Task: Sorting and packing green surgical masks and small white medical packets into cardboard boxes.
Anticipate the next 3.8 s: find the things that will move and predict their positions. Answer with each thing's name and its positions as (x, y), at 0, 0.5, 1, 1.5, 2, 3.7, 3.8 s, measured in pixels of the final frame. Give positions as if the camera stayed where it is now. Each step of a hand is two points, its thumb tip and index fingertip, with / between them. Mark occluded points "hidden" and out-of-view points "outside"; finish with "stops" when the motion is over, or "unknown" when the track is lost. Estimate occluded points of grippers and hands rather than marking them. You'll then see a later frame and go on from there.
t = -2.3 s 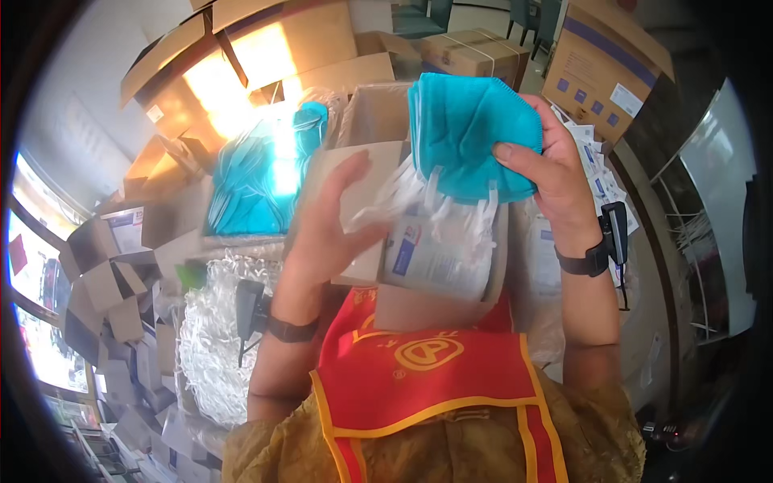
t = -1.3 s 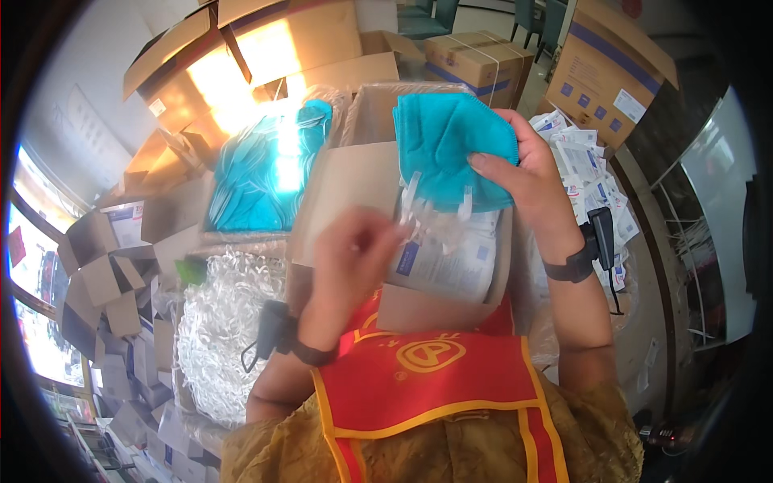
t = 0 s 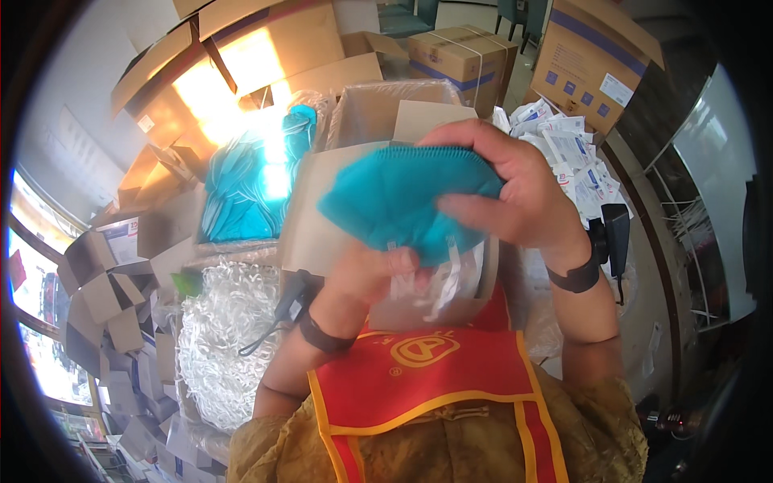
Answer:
stack of teal face masks: (411, 199) (354, 142) (280, 207) (408, 333) (412, 335) (418, 339) (416, 342)
left hand: (416, 260)/(429, 199) (354, 166)/(358, 163) (242, 222)/(313, 168) (369, 319)/(399, 290) (368, 319)/(401, 292) (376, 325)/(401, 293) (373, 327)/(397, 295)
right hand: (448, 201)/(427, 151) (417, 249)/(407, 224) (422, 275)/(419, 274) (425, 275)/(413, 261) (444, 279)/(444, 270) (439, 314)/(447, 306) (443, 318)/(452, 310)

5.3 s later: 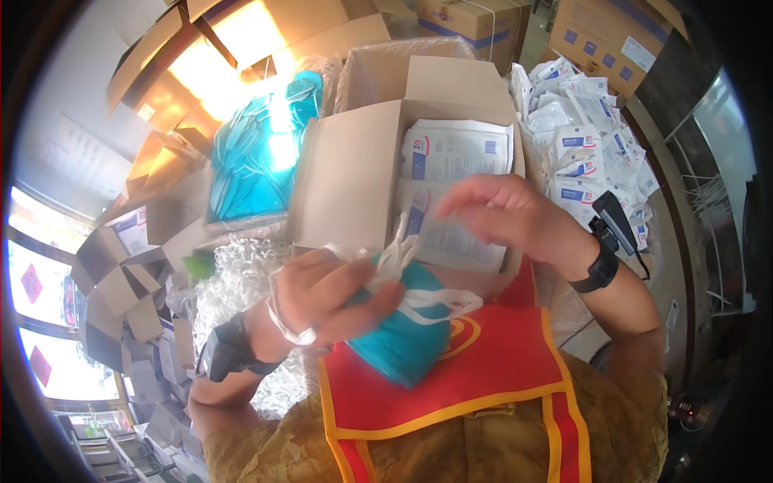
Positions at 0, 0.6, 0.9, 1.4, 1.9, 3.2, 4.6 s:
stack of teal face masks: (401, 332) (424, 343) (427, 342) (419, 328) (430, 335) (339, 291) (296, 90)
left hand: (365, 304)/(391, 289) (387, 300)/(420, 299) (391, 300)/(425, 296) (381, 293)/(410, 280) (392, 296)/(419, 286) (317, 282)/(315, 255) (265, 116)/(321, 89)
right hand: (461, 215)/(441, 216) (446, 284)/(448, 278) (444, 274)/(436, 278) (459, 282)/(460, 284) (457, 280)/(455, 292) (580, 341)/(592, 337) (419, 263)/(407, 275)

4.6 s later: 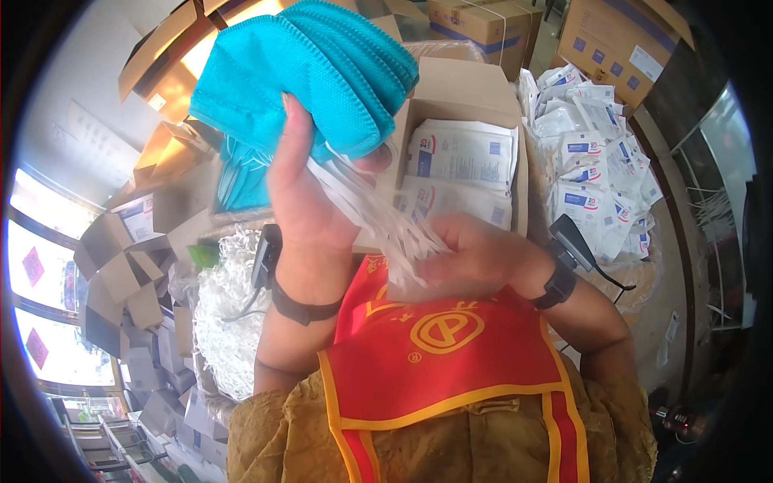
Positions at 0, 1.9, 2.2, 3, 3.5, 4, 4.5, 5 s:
stack of teal face masks: (308, 82) (259, 221) (271, 215) (279, 334) (333, 337) (380, 329) (391, 290) (240, 160)
left hand: (277, 105)/(331, 82) (261, 220)/(267, 206) (269, 220)/(314, 189) (330, 248)/(331, 221) (338, 282)/(337, 262) (365, 293)/(363, 264) (344, 276)/(364, 245) (237, 162)/(234, 140)
right hand: (419, 253)/(406, 265) (589, 236)/(586, 262) (457, 206)/(453, 235) (431, 270)/(421, 271) (409, 288)/(411, 280) (431, 281)/(425, 276) (464, 278)/(473, 273) (575, 200)/(569, 215)

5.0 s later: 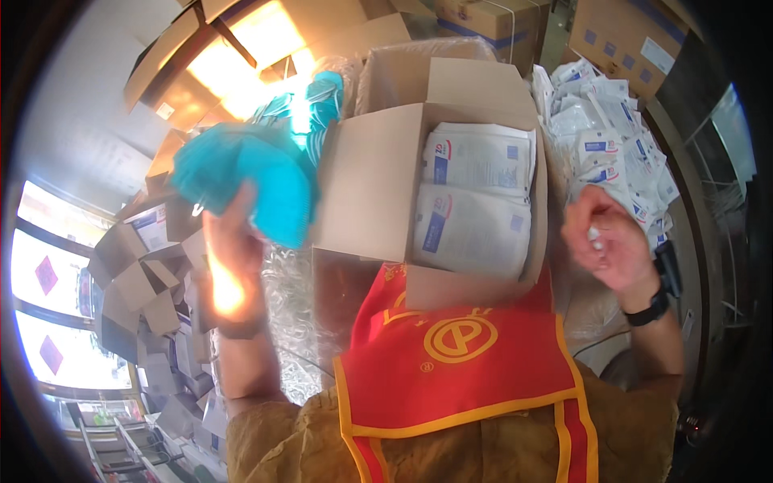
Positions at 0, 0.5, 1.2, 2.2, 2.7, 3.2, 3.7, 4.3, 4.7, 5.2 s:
stack of teal face masks: (248, 179) (347, 122) (374, 349) (289, 178) (330, 208) (440, 265) (434, 230) (509, 128) (472, 146) (447, 187)
left hand: (245, 182)/(240, 158) (327, 129)/(368, 113) (337, 276)/(358, 241) (265, 178)/(259, 163) (307, 202)/(311, 184) (420, 238)/(418, 204) (439, 239)/(416, 169) (356, 218)/(360, 193) (432, 216)/(463, 182) (394, 215)/(419, 180)
right hand: (595, 213)/(589, 228) (446, 224)/(423, 262) (488, 263)/(492, 286) (632, 336)/(627, 338) (622, 338)/(613, 339) (505, 273)/(494, 205) (482, 233)/(471, 193) (534, 120)/(524, 102) (493, 131)/(474, 118) (464, 273)/(446, 258)

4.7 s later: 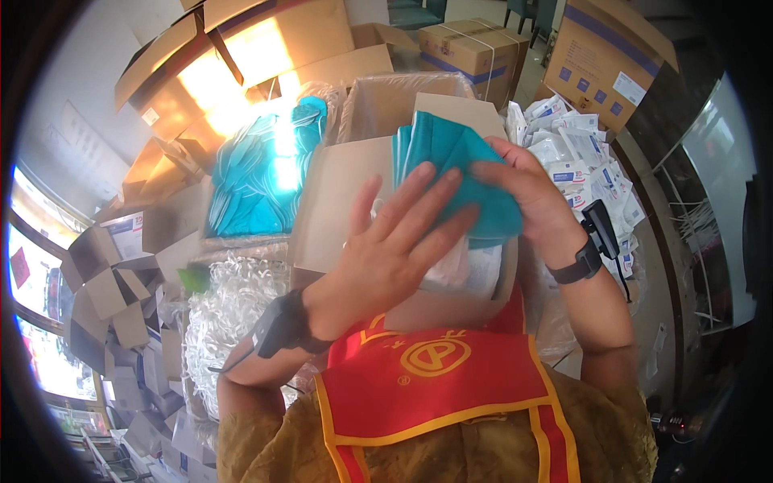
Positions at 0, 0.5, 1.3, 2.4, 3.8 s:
stack of teal face masks: (459, 175) (433, 211) (417, 358) (454, 289) (435, 225)
bunch of white ear straps: hidden (436, 258) (510, 410) (444, 353) (440, 294)
left hand: (420, 236)/(451, 205) (384, 235)/(410, 203) (362, 392)/(365, 381) (415, 327)/(430, 304) (394, 243)/(403, 227)
right hand: (478, 162)/(461, 151) (446, 289)/(429, 275) (558, 457)/(538, 438) (449, 392)/(456, 376) (459, 318)/(441, 307)

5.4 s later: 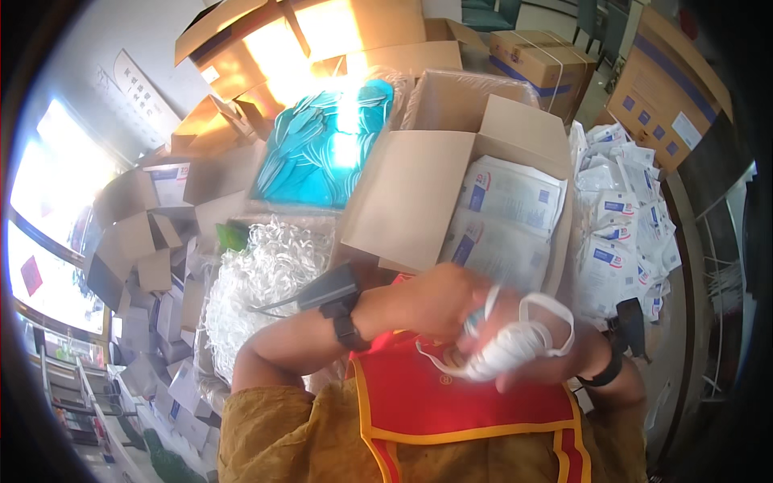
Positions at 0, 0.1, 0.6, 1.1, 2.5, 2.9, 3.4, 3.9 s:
stack of teal face masks: (476, 319) (479, 344) (315, 135) (376, 129) (351, 149) stops
bunch of white ear straps: (513, 342) (523, 375) (573, 287) (584, 275) (434, 249) hidden hidden hidden
left hand: (462, 331)/(481, 309) (441, 354)/(463, 336) (312, 128)/(307, 115) (386, 132)/(369, 121) (405, 270)/(423, 222) (223, 274)/(204, 246) (417, 225)/(415, 202) (467, 237)/(465, 235)
right hand: (496, 391)/(483, 355) (517, 421)/(500, 391) (576, 278)/(568, 270) (572, 283)/(567, 287) (436, 300)/(418, 273) (518, 236)/(509, 230) (489, 240)/(493, 220) (487, 243)/(501, 233)

